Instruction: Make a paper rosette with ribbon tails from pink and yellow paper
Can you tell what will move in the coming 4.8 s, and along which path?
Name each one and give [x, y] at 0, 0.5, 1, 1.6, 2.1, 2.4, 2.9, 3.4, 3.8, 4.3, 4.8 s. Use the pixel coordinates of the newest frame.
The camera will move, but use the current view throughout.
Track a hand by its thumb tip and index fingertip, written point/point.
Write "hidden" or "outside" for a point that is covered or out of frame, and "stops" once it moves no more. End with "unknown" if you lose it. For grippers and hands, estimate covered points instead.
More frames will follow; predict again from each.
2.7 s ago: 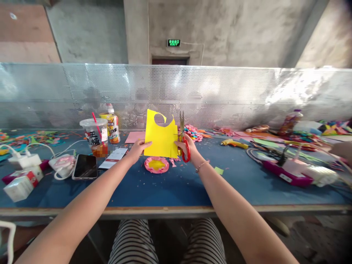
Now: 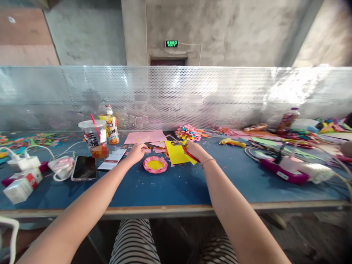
red-handled scissors: [186, 150] [185, 148] [186, 151] [184, 149] [181, 149] [181, 149] [190, 140] [185, 139] [172, 142] [181, 148] [171, 148]
small yellow paper strip: [184, 144] hidden hidden hidden hidden hidden [184, 145] [177, 145] hidden hidden hidden
pink paper strip: hidden hidden hidden hidden hidden hidden hidden [145, 142] [163, 147] [159, 146] [141, 134]
pink paper rectangle: hidden hidden hidden [154, 138] [149, 141] [154, 146] stops
left hand: [145, 151]/[148, 148] [156, 152]/[164, 150] [165, 146]/[169, 144] [148, 140]/[148, 130] [145, 144]/[145, 139] [146, 148]/[148, 145] [147, 153]/[147, 154] [150, 145]/[147, 147] [164, 148]/[159, 149] [160, 145]/[157, 146] [145, 133]/[144, 136]
right hand: [185, 150]/[185, 147] [187, 149]/[184, 145] [184, 151]/[181, 148] [178, 154]/[175, 149] [177, 155]/[173, 146] [178, 154]/[174, 147] [185, 145]/[185, 141] [177, 144]/[179, 137] [165, 148]/[165, 141] [181, 148]/[179, 144] [164, 149]/[167, 149]

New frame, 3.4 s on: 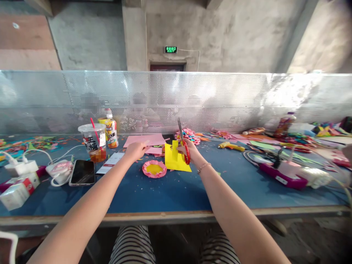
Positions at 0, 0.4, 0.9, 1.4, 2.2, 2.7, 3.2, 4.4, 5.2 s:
red-handled scissors: [183, 143] [171, 147] [180, 152] [170, 153] [167, 153] stops
pink paper strip: [144, 146] [162, 152] [158, 150] [140, 138] [148, 140] [148, 140] [152, 144] [153, 146] [155, 147]
left hand: [149, 149]/[146, 151] [163, 152]/[158, 153] [159, 150]/[156, 151] [144, 137]/[143, 141] [152, 143]/[151, 145] [151, 143]/[150, 145] [155, 145]/[153, 147] [157, 148]/[155, 149] [158, 147]/[156, 149]
right hand: [176, 148]/[178, 141] [164, 153]/[164, 145] [180, 152]/[178, 148] [163, 154]/[166, 153] [160, 154]/[163, 155] [161, 155]/[164, 157] [161, 154]/[166, 158] [160, 155]/[164, 160] [161, 154]/[168, 160]

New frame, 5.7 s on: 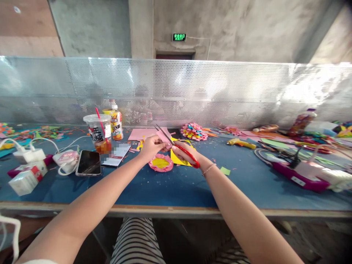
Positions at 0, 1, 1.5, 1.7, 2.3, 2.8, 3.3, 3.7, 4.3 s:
red-handled scissors: [176, 145] [176, 143] [177, 142] [178, 141] [180, 146] [179, 142] [183, 136] [185, 132] [180, 134]
small yellow paper strip: hidden hidden hidden hidden hidden [183, 138] [189, 135] [190, 133] [190, 132]
pink paper strip: [164, 139] [164, 139] [166, 140] [166, 140] [159, 139] [159, 138] [161, 139] [160, 138] [158, 135]
left hand: [170, 143]/[165, 144] [171, 144]/[168, 145] [172, 144]/[168, 146] [172, 144]/[166, 147] [163, 141]/[161, 146] [161, 139]/[160, 142] [165, 140]/[163, 144] [163, 140]/[162, 143] [160, 140]/[160, 142]

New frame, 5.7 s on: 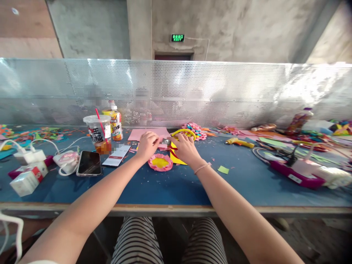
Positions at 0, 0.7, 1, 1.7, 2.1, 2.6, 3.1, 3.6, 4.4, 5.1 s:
red-handled scissors: [173, 147] [176, 140] [175, 140] [180, 139] [180, 139] [182, 137] [187, 135] [186, 136] [188, 136] [188, 134]
small yellow paper strip: [183, 133] [180, 140] [178, 140] [177, 139] [177, 138] [179, 137] [184, 136] [183, 136] hidden hidden
pink paper strip: [157, 139] [148, 133] [154, 135] [167, 146] [167, 146] [169, 145] [174, 142] [174, 143] [176, 143] [163, 139]
left hand: [160, 139]/[160, 142] [151, 136]/[151, 138] [155, 136]/[154, 139] [168, 146]/[167, 147] [166, 143]/[165, 147] [167, 145]/[165, 149] [167, 153]/[168, 153] [169, 150]/[170, 153] [155, 147]/[160, 141] [162, 146]/[161, 147]
right hand: [178, 148]/[168, 138] [178, 145]/[176, 134] [175, 145]/[174, 135] [169, 143]/[174, 136] [170, 142]/[174, 136] [172, 140]/[177, 135] [177, 139]/[182, 133] [176, 139]/[181, 134] [178, 139]/[183, 134] [178, 136]/[180, 133]

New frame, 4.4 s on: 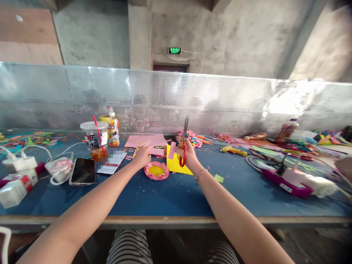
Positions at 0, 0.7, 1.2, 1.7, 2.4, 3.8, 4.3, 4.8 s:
red-handled scissors: [184, 144] [184, 142] [174, 153] [169, 156] stops
pink paper strip: [172, 150] [159, 147] [148, 142] [148, 140] [148, 140] [145, 135] [151, 138] [152, 139]
left hand: [151, 154]/[156, 148] [158, 154]/[158, 154] [154, 145]/[153, 146] [155, 143]/[154, 145] [156, 143]/[155, 145] [148, 138]/[146, 141] [151, 142]/[149, 142] [152, 143]/[151, 144]
right hand: [174, 147]/[179, 141] [174, 144]/[176, 141] [168, 153]/[170, 150] [162, 157]/[166, 158] [163, 156]/[166, 158] [162, 157]/[162, 159] stops

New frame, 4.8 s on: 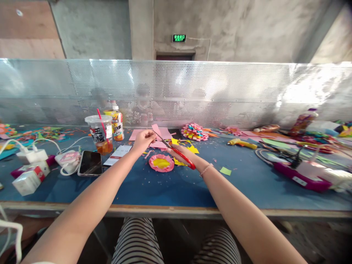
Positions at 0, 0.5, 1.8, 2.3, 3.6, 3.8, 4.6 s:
red-handled scissors: [173, 149] [173, 149] [174, 153] [180, 143] [180, 141] [181, 141] hidden
pink paper strip: [156, 131] [156, 132] [154, 135] [153, 133] [164, 139] [164, 139] [153, 134]
left hand: [157, 135]/[155, 136] [150, 131]/[153, 133] [152, 131]/[152, 134] [151, 129]/[150, 132] [161, 136]/[159, 138] [161, 136]/[159, 138] [153, 134]/[151, 137]
right hand: [167, 150]/[169, 153] [167, 151]/[171, 155] [168, 155]/[168, 153] [170, 146]/[174, 143] stops

